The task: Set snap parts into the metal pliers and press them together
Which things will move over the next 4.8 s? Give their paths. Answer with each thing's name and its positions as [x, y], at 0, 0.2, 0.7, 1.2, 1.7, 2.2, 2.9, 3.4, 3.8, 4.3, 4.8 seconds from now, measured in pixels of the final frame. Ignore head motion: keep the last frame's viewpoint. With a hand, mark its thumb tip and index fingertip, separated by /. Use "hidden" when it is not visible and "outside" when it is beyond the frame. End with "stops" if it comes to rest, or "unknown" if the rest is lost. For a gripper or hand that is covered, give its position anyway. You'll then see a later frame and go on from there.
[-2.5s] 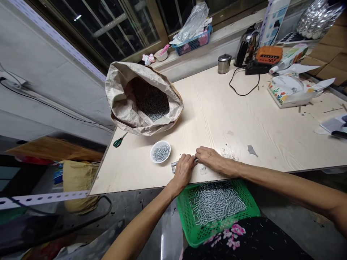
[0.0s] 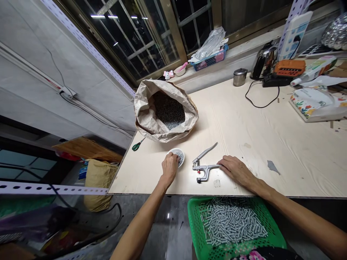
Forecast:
silver metal snap pliers: [207, 168] [206, 167] [207, 168] [205, 168] [205, 170] [205, 176] [206, 176] [206, 176] [206, 176] [213, 175] [213, 167]
left hand: [178, 157]/[179, 158] [177, 157]/[178, 157] [177, 159]/[177, 160] [197, 174]/[196, 176] [199, 177]/[195, 182] [202, 185]/[195, 189] [203, 185]/[197, 189] [204, 185]/[198, 189] [203, 184]/[198, 188] [218, 176]/[216, 160] [217, 167]/[214, 167]
right hand: [221, 165]/[218, 166] [221, 165]/[219, 166] [220, 165]/[218, 166] [221, 165]/[220, 168] [221, 166]/[220, 170] [218, 174]/[218, 171] [220, 176]/[213, 159] [220, 177]/[213, 159] [220, 177]/[213, 160] [221, 179]/[215, 162] [216, 165]/[217, 165]

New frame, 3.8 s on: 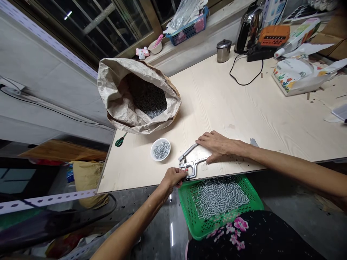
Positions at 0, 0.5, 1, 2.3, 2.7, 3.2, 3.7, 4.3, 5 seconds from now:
silver metal snap pliers: [192, 163] [200, 161] [199, 154] [189, 160] [189, 160] [189, 159] [189, 161] [189, 163] [192, 165]
left hand: [191, 171]/[186, 176] [204, 161]/[201, 147] [203, 153]/[200, 153] [190, 180]/[192, 178] [159, 148]/[161, 150] [157, 147]/[159, 147] [181, 167]/[181, 169] [184, 170]/[183, 173] [187, 173]/[183, 178]
right hand: [206, 162]/[198, 147] [207, 163]/[200, 148] [202, 151]/[203, 151] [201, 156]/[203, 158] [202, 156]/[203, 158] [202, 156]/[203, 158] [203, 156]/[206, 160] [202, 157]/[206, 161] [200, 155]/[200, 155]

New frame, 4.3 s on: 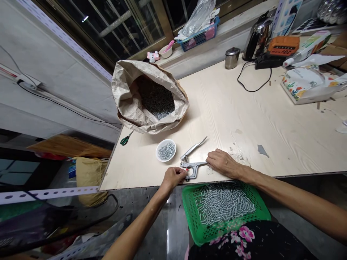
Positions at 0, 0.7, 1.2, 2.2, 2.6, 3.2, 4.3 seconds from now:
right hand: [208, 160]/[211, 164] [205, 158]/[205, 158] [193, 141]/[195, 144] [202, 163]/[203, 165] [203, 166]/[201, 167] [203, 162]/[204, 164] [208, 165]/[205, 155]

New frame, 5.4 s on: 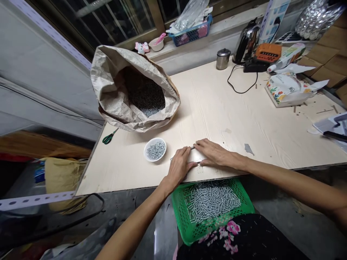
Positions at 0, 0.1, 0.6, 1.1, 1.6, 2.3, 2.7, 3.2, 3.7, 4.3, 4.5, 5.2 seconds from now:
silver metal snap pliers: [194, 162] [188, 164] [183, 165] [184, 165] [183, 164] [183, 164] [183, 163] [182, 165] stops
left hand: [194, 159]/[191, 152] [184, 159]/[182, 152] [177, 171]/[174, 177] [164, 168]/[165, 168] [159, 150]/[158, 155] [151, 152]/[153, 152] [171, 165]/[171, 164] [177, 171]/[174, 176] [178, 174]/[174, 177] [178, 176]/[174, 182] stops
right hand: [199, 160]/[196, 151] [200, 163]/[194, 148] [195, 162]/[196, 162] [196, 160]/[196, 162] [196, 160]/[195, 161] [195, 160]/[195, 161] [195, 160]/[195, 161] [196, 160]/[196, 163] [195, 161]/[196, 165] [195, 162]/[198, 164] [194, 154]/[193, 152] [195, 167]/[184, 147]

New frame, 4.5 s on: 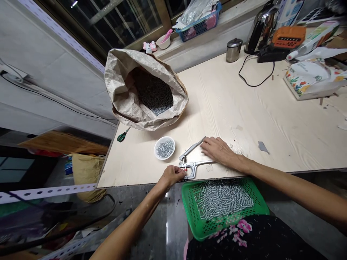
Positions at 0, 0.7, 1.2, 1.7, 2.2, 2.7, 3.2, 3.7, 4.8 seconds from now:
silver metal snap pliers: [192, 165] [193, 164] [201, 163] [200, 158] [190, 165] [189, 161] [189, 161] [189, 162] [191, 166]
left hand: [188, 173]/[182, 179] [189, 172]/[183, 179] [205, 163]/[204, 149] [204, 160]/[203, 156] [183, 169]/[181, 175] [180, 173]/[181, 175] [166, 151]/[165, 153] [177, 165]/[177, 167] [188, 174]/[181, 178]
right hand: [203, 151]/[203, 150] [204, 165]/[193, 145] [206, 165]/[199, 149] [204, 159]/[205, 157] [200, 163]/[201, 162] [198, 159]/[199, 159] [198, 158]/[198, 159] [199, 158]/[200, 161] [198, 160]/[198, 152]

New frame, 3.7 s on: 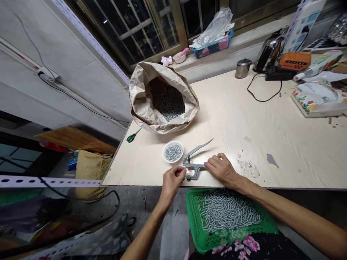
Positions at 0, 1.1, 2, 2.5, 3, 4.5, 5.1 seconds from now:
silver metal snap pliers: [196, 167] [198, 171] [204, 170] [207, 165] [198, 171] [197, 167] [196, 167]
left hand: [185, 168]/[185, 171] [195, 178]/[187, 182] [207, 173]/[207, 159] [211, 166]/[208, 166] [188, 174]/[184, 179] [173, 157]/[174, 158] [176, 152]/[177, 153]
right hand: [207, 164]/[207, 167] [206, 166]/[205, 158] [209, 172]/[203, 156] [210, 165]/[212, 165] [211, 167]/[210, 161] [207, 164]/[209, 166] [207, 164]/[208, 165]

